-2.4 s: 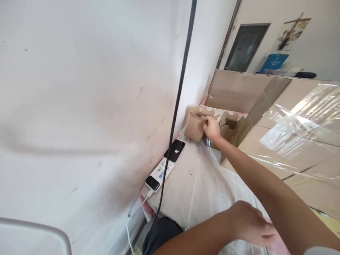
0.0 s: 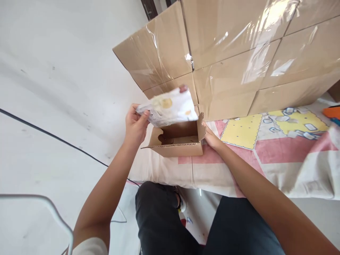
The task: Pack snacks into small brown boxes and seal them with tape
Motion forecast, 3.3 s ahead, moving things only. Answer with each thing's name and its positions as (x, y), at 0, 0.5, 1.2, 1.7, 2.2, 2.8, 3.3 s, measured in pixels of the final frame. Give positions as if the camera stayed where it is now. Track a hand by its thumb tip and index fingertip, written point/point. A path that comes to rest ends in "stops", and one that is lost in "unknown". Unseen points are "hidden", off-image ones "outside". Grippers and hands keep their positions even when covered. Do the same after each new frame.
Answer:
small brown cardboard box: (178, 139) (177, 137) (167, 136) (163, 138) (179, 138) (179, 150) (181, 146)
white snack packets: (169, 108) (185, 129) (169, 133) (168, 144) stops
left hand: (148, 111)/(143, 112) (168, 140)/(169, 139) (151, 135)/(151, 138) (144, 130)/(144, 129) (154, 138)/(154, 128) (156, 140)/(158, 138) (153, 137)/(160, 140)
right hand: (198, 125)/(194, 119) (197, 128)/(192, 124) (192, 132)/(188, 126) (192, 133)/(189, 125) (199, 125)/(192, 120) (200, 143)/(193, 135) (197, 163)/(189, 126)

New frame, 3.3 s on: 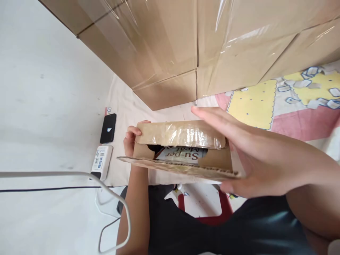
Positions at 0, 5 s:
small brown cardboard box: (181, 145) (184, 153)
left hand: (128, 133)/(143, 135) (261, 208)/(238, 213)

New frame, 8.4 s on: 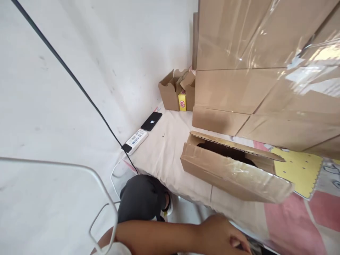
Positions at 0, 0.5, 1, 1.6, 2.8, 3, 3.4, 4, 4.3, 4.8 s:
small brown cardboard box: (234, 169) (234, 169) (234, 169) (234, 169) (221, 170) (223, 174) (222, 171) (225, 167) (228, 163) (226, 162)
strip of clear tape: hidden hidden (247, 226) (288, 211) (213, 154) (217, 150) (215, 151) (224, 156) stops
left hand: outside outside (240, 227)/(240, 231) (218, 192)/(210, 196) (195, 155)/(208, 144) (195, 155)/(206, 142) (193, 158)/(210, 144) (200, 171)/(218, 172) (200, 168)/(218, 171) (198, 166)/(215, 169)

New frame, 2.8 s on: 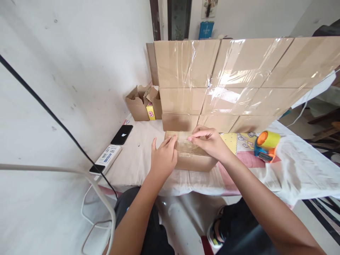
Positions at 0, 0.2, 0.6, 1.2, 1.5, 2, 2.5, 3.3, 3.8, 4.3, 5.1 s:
strip of clear tape: (183, 143) (185, 138) (184, 142) (193, 143) stops
small white and blue label sticker: hidden hidden hidden hidden hidden hidden (247, 137) (231, 138) (219, 150) (218, 151) (214, 154)
left hand: (172, 149)/(178, 138) (171, 149)/(177, 137) (171, 151)/(180, 138) (178, 158)/(189, 154) (177, 157)/(189, 154) (176, 157)/(187, 154) stops
right hand: (187, 140)/(187, 142) (191, 132)/(190, 135) (182, 138)/(183, 141) (232, 132)/(232, 133) (232, 138)/(233, 135) (246, 139)/(246, 135) (250, 138)/(245, 135) (232, 138)/(230, 139) (220, 149)/(218, 151) (219, 151)/(218, 155) (217, 155)/(213, 154)

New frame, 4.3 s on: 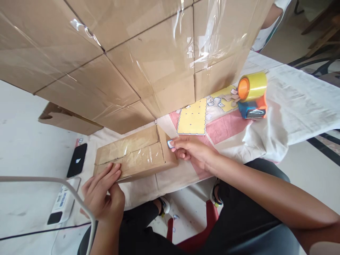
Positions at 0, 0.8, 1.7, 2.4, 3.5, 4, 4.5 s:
small brown cardboard box: (135, 154) (136, 154) (136, 153) (136, 153) (131, 151) outside (276, 41)
right hand: (169, 146)/(174, 148) (171, 149)/(168, 149) (175, 154)/(165, 141) (175, 155)/(163, 137) (166, 162)/(166, 105) (326, 84)/outside (278, 59)/(283, 54)

